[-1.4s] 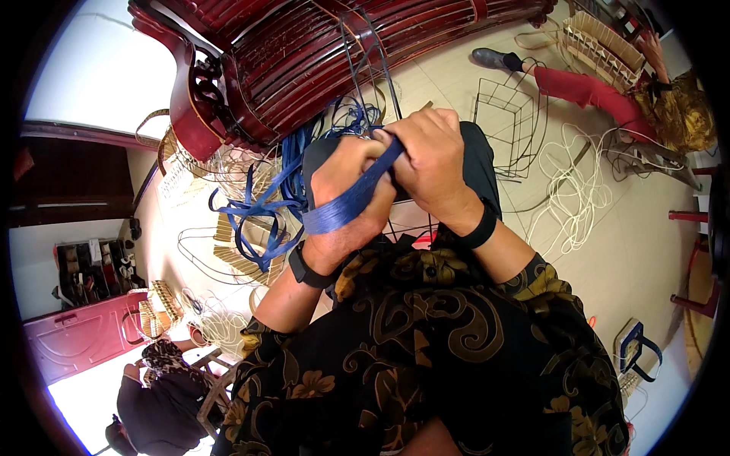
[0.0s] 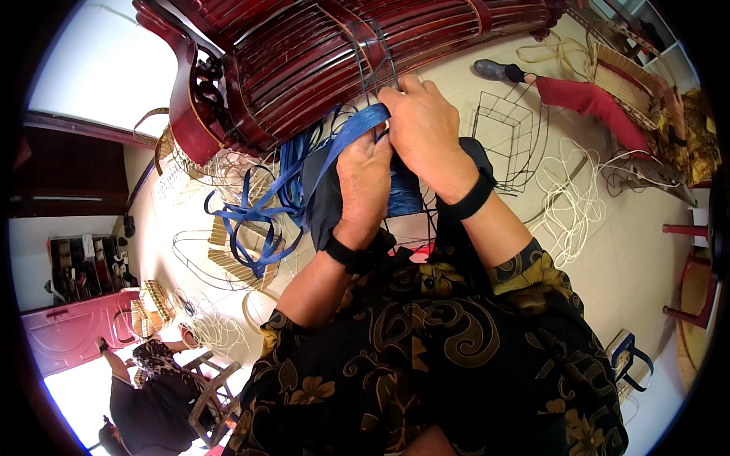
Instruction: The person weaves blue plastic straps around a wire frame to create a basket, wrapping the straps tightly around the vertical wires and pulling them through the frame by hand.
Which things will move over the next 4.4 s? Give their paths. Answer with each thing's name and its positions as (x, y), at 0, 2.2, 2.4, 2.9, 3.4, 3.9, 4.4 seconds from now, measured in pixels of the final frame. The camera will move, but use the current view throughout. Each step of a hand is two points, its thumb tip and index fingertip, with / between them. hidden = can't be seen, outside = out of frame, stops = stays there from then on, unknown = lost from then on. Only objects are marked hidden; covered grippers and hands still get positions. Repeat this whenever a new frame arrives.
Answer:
long blue plastic strap: (351, 129) (401, 119) (401, 121) (408, 116) (442, 111) (501, 129) (430, 118)
left hand: (389, 134)/(394, 121) (403, 133)/(421, 140) (401, 135)/(420, 140) (408, 135)/(416, 134) (411, 132)/(414, 138) (410, 131)/(413, 137) (421, 133)/(425, 137)
right hand: (393, 119)/(384, 100) (446, 119)/(437, 122) (443, 118)/(435, 122) (437, 122)/(430, 124) (519, 109)/(518, 97) (657, 180)/(657, 172) (499, 119)/(495, 86)

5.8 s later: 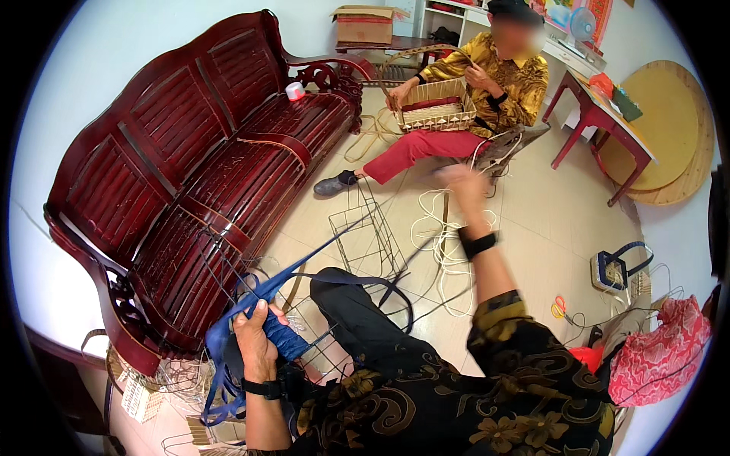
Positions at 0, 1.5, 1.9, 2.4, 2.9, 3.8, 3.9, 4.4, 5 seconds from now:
long blue plastic strap: (291, 269) (297, 249) (360, 244) (264, 292) (329, 242) (280, 279) (299, 261) (324, 282) (378, 236)
right hand: (448, 174)/(441, 172) (371, 203)/(372, 202) (572, 198)/(578, 194) (285, 291)/(279, 277) (495, 183)/(498, 184) (313, 262)/(315, 256) (371, 219)/(371, 213) (435, 209)/(431, 196) (550, 199)/(557, 200)

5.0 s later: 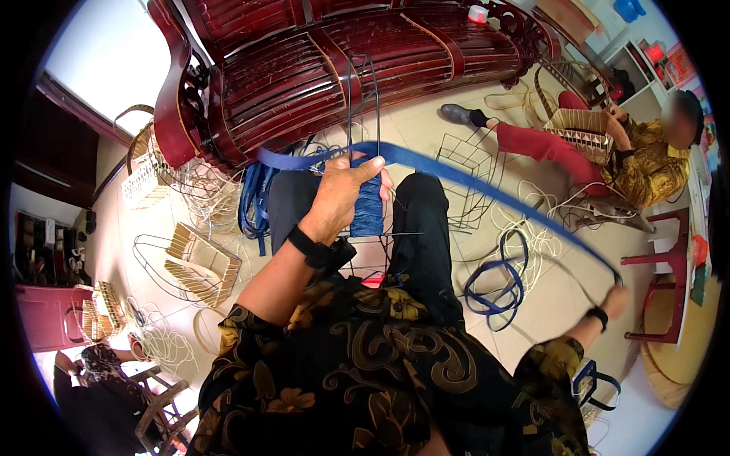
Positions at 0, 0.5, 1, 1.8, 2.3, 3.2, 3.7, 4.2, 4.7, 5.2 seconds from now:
black wire basket frame with blue-wrapped handle: (368, 198) (365, 197) (370, 197) (368, 199) (373, 205) (345, 207) (360, 201) (359, 198) (357, 205) (362, 192)
long blue plastic strap: (473, 182) (384, 153) (540, 248) (399, 152) (409, 159) (382, 167) (412, 175) (405, 164) (380, 132) (373, 133)
left hand: (381, 157)/(380, 166) (379, 157)/(379, 164) (384, 157)/(386, 164) (384, 161)/(389, 161) (387, 178)/(384, 169) (341, 168)/(361, 170) (365, 167)/(376, 165) (352, 165)/(356, 140) (357, 155)/(351, 137) (357, 151)/(358, 141)
right hand: (617, 281)/(619, 287) (399, 166)/(400, 160) (604, 288)/(607, 294) (405, 145)/(393, 150) (425, 147)/(416, 156) (405, 156)/(393, 171) (409, 174)/(401, 181) (369, 171)/(375, 182) (343, 157)/(349, 154) (366, 155)/(366, 150)

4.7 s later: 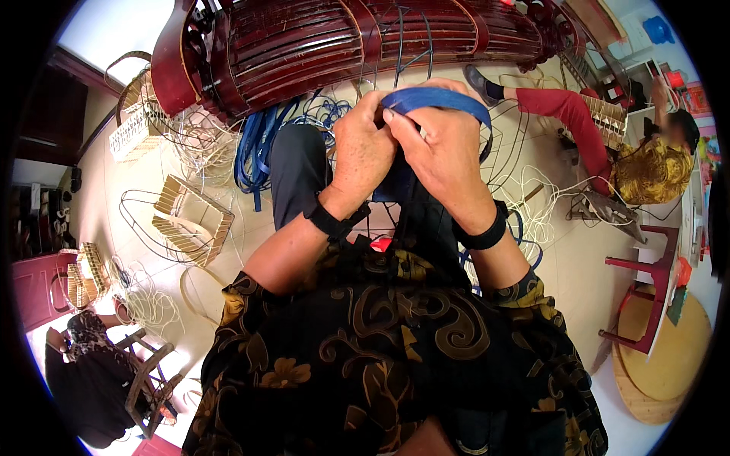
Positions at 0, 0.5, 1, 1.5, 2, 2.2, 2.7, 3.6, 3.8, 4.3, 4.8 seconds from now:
black wire basket frame with blue-wrapped handle: (396, 171) (396, 157) (402, 153) (403, 154) (400, 154) (400, 154) (396, 152) stops
long blue plastic strap: (433, 98) (417, 96) (440, 106) (444, 99) (399, 92) (350, 84) (320, 82) (321, 90) (309, 93) (314, 83) (364, 83)
left hand: (399, 117)/(394, 96) (398, 112)/(399, 101) (389, 114)/(413, 110) (396, 108)/(409, 113) (349, 99)/(349, 107) (268, 94)/(274, 114) (202, 101)/(216, 116) (214, 107)/(222, 129) (186, 106)/(199, 125) (232, 100)/(241, 94) (351, 78)/(333, 85)
right hand: (394, 118)/(399, 115) (408, 118)/(404, 112) (412, 114)/(406, 112) (415, 119)/(412, 123) (412, 121)/(414, 128) (409, 121)/(410, 124) (409, 110)/(392, 122) (407, 102)/(372, 108) (395, 109)/(371, 117) (381, 113)/(370, 120) (387, 113)/(375, 120)

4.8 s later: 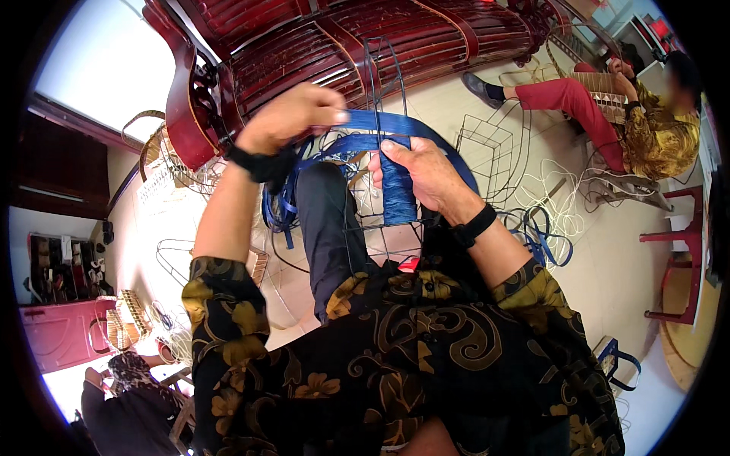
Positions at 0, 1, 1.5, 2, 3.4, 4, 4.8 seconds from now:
long blue plastic strap: (359, 120) (335, 119) (311, 138) (301, 130) (335, 135) (273, 132) (294, 130)
left hand: (346, 118)/(333, 127) (292, 119)/(285, 130) (241, 129)/(238, 105) (200, 155)/(202, 165) (259, 120)/(256, 97) (131, 238)/(129, 234) (193, 159)/(193, 163)

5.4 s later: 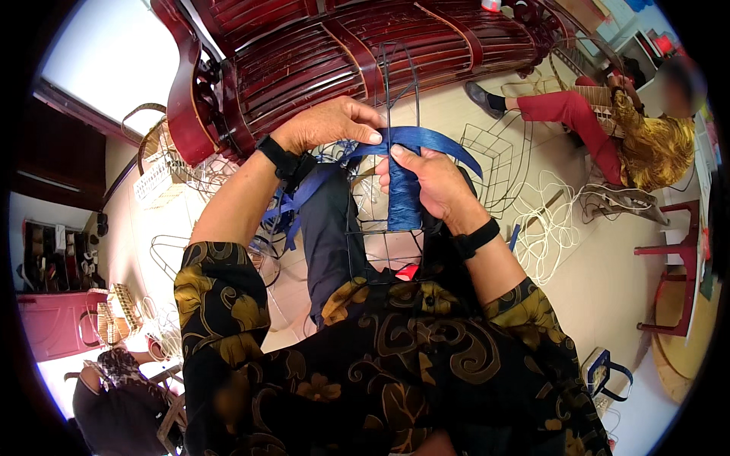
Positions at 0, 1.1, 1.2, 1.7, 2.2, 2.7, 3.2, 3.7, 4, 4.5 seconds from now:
long blue plastic strap: (365, 144) (377, 145) (367, 146) (297, 133) (347, 139) (352, 144) stops
left hand: (371, 136)/(377, 122) (376, 144)/(389, 127) (378, 138)/(395, 128) (248, 102)/(241, 97) (358, 130)/(383, 141) (354, 135)/(370, 144) (348, 139)/(361, 147) stops
right hand: (396, 147)/(387, 155) (392, 146)/(382, 155) (390, 146)/(380, 155) (394, 146)/(384, 156) (391, 150)/(380, 154) (387, 164)/(377, 159) (384, 164)/(375, 163) (401, 153)/(400, 166) (400, 150)/(398, 166) (394, 146)/(402, 164)

